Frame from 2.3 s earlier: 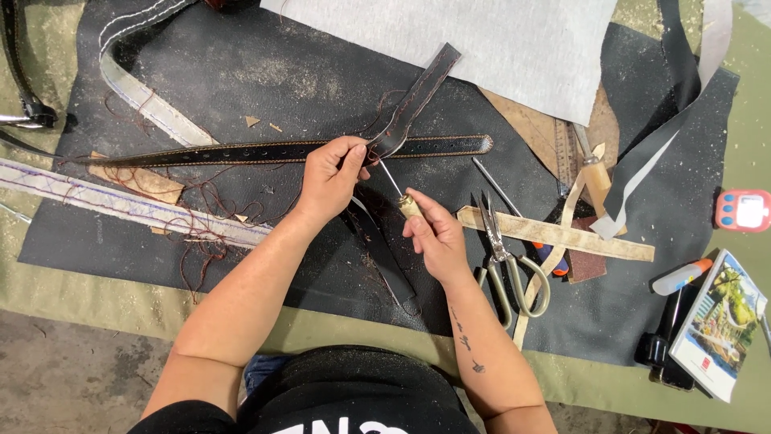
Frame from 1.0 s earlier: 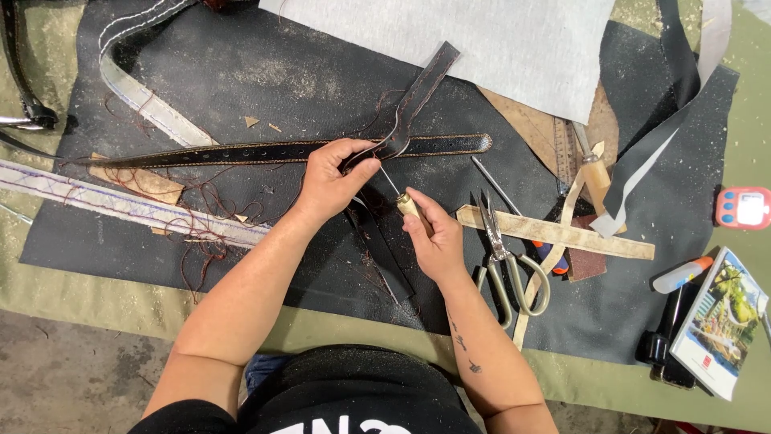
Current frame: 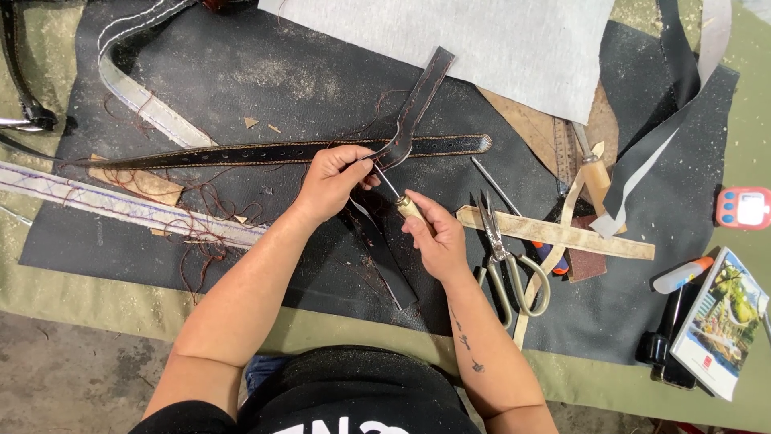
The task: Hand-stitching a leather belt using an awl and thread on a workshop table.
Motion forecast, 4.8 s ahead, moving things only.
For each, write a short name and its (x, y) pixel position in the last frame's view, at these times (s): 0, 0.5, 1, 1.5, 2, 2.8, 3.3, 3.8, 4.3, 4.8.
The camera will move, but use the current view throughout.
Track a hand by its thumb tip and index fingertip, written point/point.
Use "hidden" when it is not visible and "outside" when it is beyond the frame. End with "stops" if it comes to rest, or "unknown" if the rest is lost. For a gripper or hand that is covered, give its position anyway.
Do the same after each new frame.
dark leather strap with red stitching: (358, 163) (359, 168) (355, 159) (331, 142) (356, 152) (396, 202) (409, 214) (420, 205) (415, 199) (384, 189)
awl with wooden handle: (406, 206) (407, 209) (513, 189) (550, 197) (522, 172) stops
reddish-brown stitching thread: (375, 166) (376, 170) (393, 162) (416, 144) (415, 166) (414, 204) (417, 206) (416, 185) (423, 202) (412, 201)
left hand: (369, 163)/(381, 162) (375, 166)/(386, 167) (367, 157)/(378, 154) (341, 138)/(352, 133) (364, 151)/(376, 150) (399, 192)/(414, 194) (406, 207)/(411, 208) (386, 165)/(390, 175) (399, 183)/(403, 178) (390, 179)/(389, 191)
right hand: (411, 219)/(409, 193) (415, 219)/(409, 193) (506, 200)/(523, 178) (533, 204)/(573, 199) (458, 200)/(510, 174) (405, 220)/(426, 180) (424, 209)/(421, 207) (448, 203)/(445, 207) (423, 203)/(421, 208) (425, 202)/(417, 212)

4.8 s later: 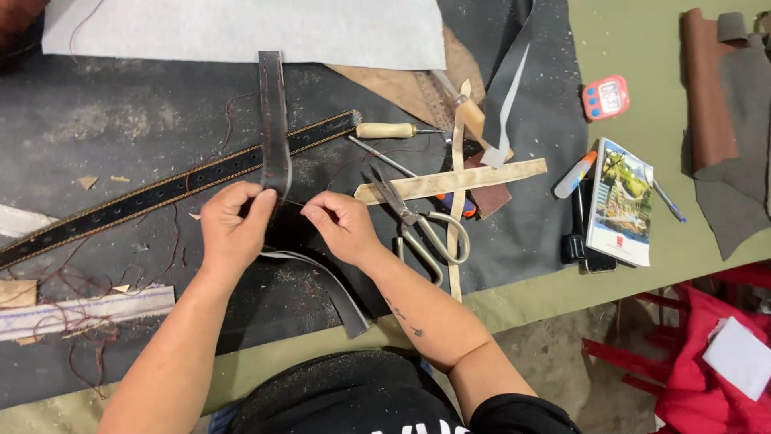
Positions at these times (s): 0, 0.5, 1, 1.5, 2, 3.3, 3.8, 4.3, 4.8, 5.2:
dark leather strap with red stitching: (265, 203) (244, 173) (168, 148) (154, 149) (175, 150) (302, 219) (311, 206) (331, 187) (307, 188) (304, 191)
reddish-brown stitching thread: (293, 205) (279, 209) (275, 174) (300, 157) (313, 148) hidden hidden hidden hidden hidden
left hand: (267, 190)/(271, 202) (239, 178)/(247, 188) (155, 152)/(161, 163) (141, 150)/(151, 160) (165, 149)/(177, 161) (293, 223)/(305, 218) (268, 224)/(275, 220) (252, 200)/(254, 192) (275, 232)/(282, 206) (269, 235)/(283, 220)
right hand: (306, 201)/(304, 214) (300, 223)/(312, 239) (373, 177)/(370, 204) (504, 150)/(501, 153) (465, 139)/(464, 135) (305, 235)/(301, 207) (337, 184)/(343, 185) (343, 179)/(348, 179) (332, 184)/(341, 185) (331, 186)/(337, 188)

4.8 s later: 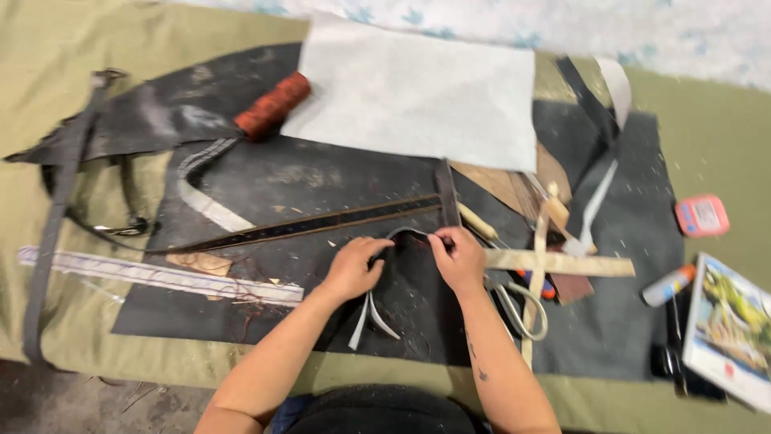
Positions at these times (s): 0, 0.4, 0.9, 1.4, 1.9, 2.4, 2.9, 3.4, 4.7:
dark leather strap with red stitching: (412, 234) (409, 236) (397, 249) (396, 248) (407, 249) (416, 268) (407, 267) (392, 266) (394, 271)
left hand: (381, 262)/(391, 244) (376, 264)/(388, 255) (346, 236)/(349, 231) (353, 231)/(355, 227) (387, 250)/(390, 244) (416, 276)/(424, 274) (397, 268)/(402, 268) (390, 263)/(395, 263) (390, 271)/(395, 272)
right hand: (431, 234)/(437, 237) (430, 235)/(434, 238) (434, 230)/(434, 238) (433, 229)/(432, 239) (429, 232)/(429, 242) (430, 235)/(430, 243) (425, 237)/(427, 243) (402, 268)/(411, 259) (403, 270)/(401, 258)

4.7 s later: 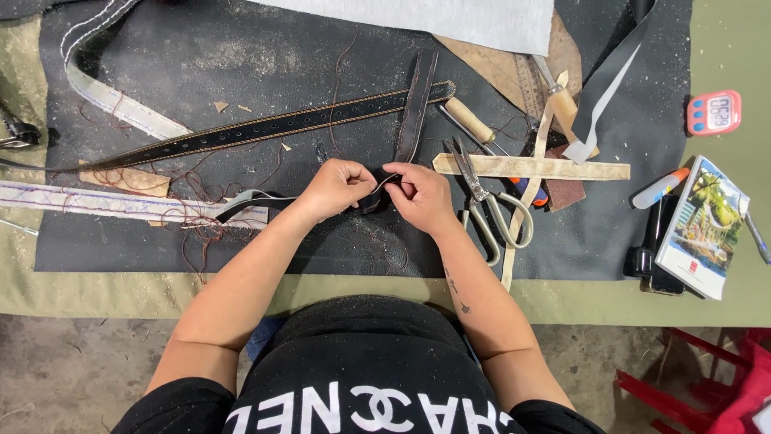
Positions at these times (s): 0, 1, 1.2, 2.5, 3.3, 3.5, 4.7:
dark leather strap with red stitching: (377, 186) (376, 181) (384, 185) (379, 189) (382, 191) (382, 191) (380, 168)
left hand: (372, 185)/(377, 186) (369, 167)/(373, 169) (377, 165)/(385, 149) unknown
right hand: (388, 184)/(386, 171) (390, 180)/(389, 168) (389, 180)/(388, 173) (391, 176)/(391, 171) (393, 177)/(392, 172) (392, 175)/(392, 170) (427, 163)/(426, 157)

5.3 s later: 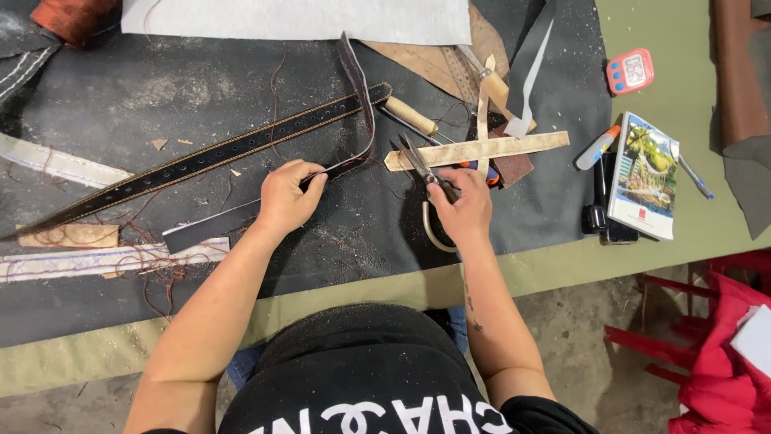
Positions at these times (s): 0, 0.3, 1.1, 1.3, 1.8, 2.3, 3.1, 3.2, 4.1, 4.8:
dark leather strap with red stitching: (316, 178) (312, 175) (309, 180) (314, 181) (289, 162) (290, 165) (296, 166) (293, 164) (290, 160) (297, 157)
awl with wooden handle: (418, 121) (418, 121) (418, 121) (418, 121) (418, 121) (414, 118) (362, 170) (357, 186) (351, 185) (345, 188)
reddish-brown stitching thread: hidden (367, 179) (397, 156) (410, 157) (308, 160) (308, 160) (308, 160) (308, 160) (308, 160) hidden
left hand: (320, 175)/(324, 172) (308, 173)/(317, 167) (323, 181)/(317, 167) (324, 179)/(324, 174) (292, 159)/(294, 153) (297, 159)/(298, 157) (298, 160)/(304, 157) (296, 160)/(304, 157) (289, 156)/(298, 152) (296, 158)/(299, 152)
right hand: (433, 186)/(441, 177) (382, 188)/(388, 179) (479, 148)/(482, 148) (504, 151)/(507, 151) (428, 158)/(435, 149) (412, 127)/(417, 106) (377, 187)/(375, 176) (369, 195)/(372, 176) (371, 185)/(364, 183) (343, 201)/(348, 179)

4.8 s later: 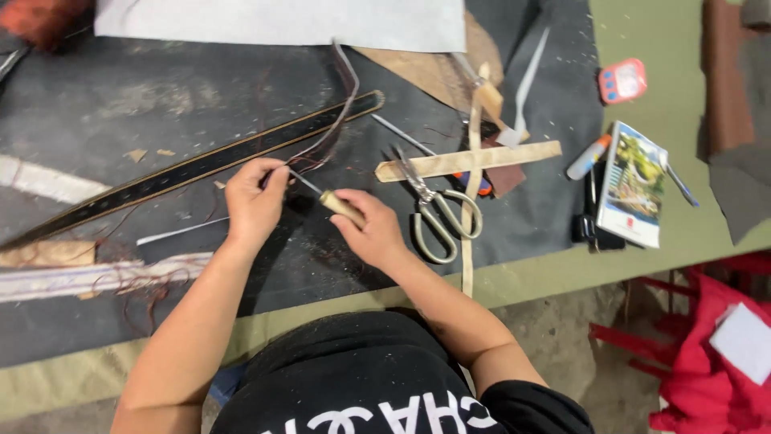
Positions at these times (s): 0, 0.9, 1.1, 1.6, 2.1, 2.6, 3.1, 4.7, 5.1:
dark leather strap with red stitching: (283, 169) (274, 169) (276, 163) (274, 167) (279, 172) (285, 176) (300, 188) (309, 186) (314, 178)
awl with wooden handle: (334, 203) (317, 205) (317, 202) (319, 203) (322, 205) (337, 203) (338, 204) (340, 204) (344, 199)
left hand: (282, 170)/(285, 163) (278, 165)/(281, 162) (277, 165)/(279, 157) (278, 170)/(282, 166) (282, 177)/(286, 176) (288, 178)/(293, 177) (303, 190)/(307, 189) (321, 129)/(330, 124) (299, 144)/(316, 131)
right hand: (332, 215)/(337, 192) (324, 210)/(314, 193) (323, 211)/(315, 186) (324, 213)/(318, 186) (326, 216)/(323, 189) (343, 208)/(331, 189) (344, 211)/(334, 188) (342, 213)/(337, 185) (346, 207)/(342, 181)

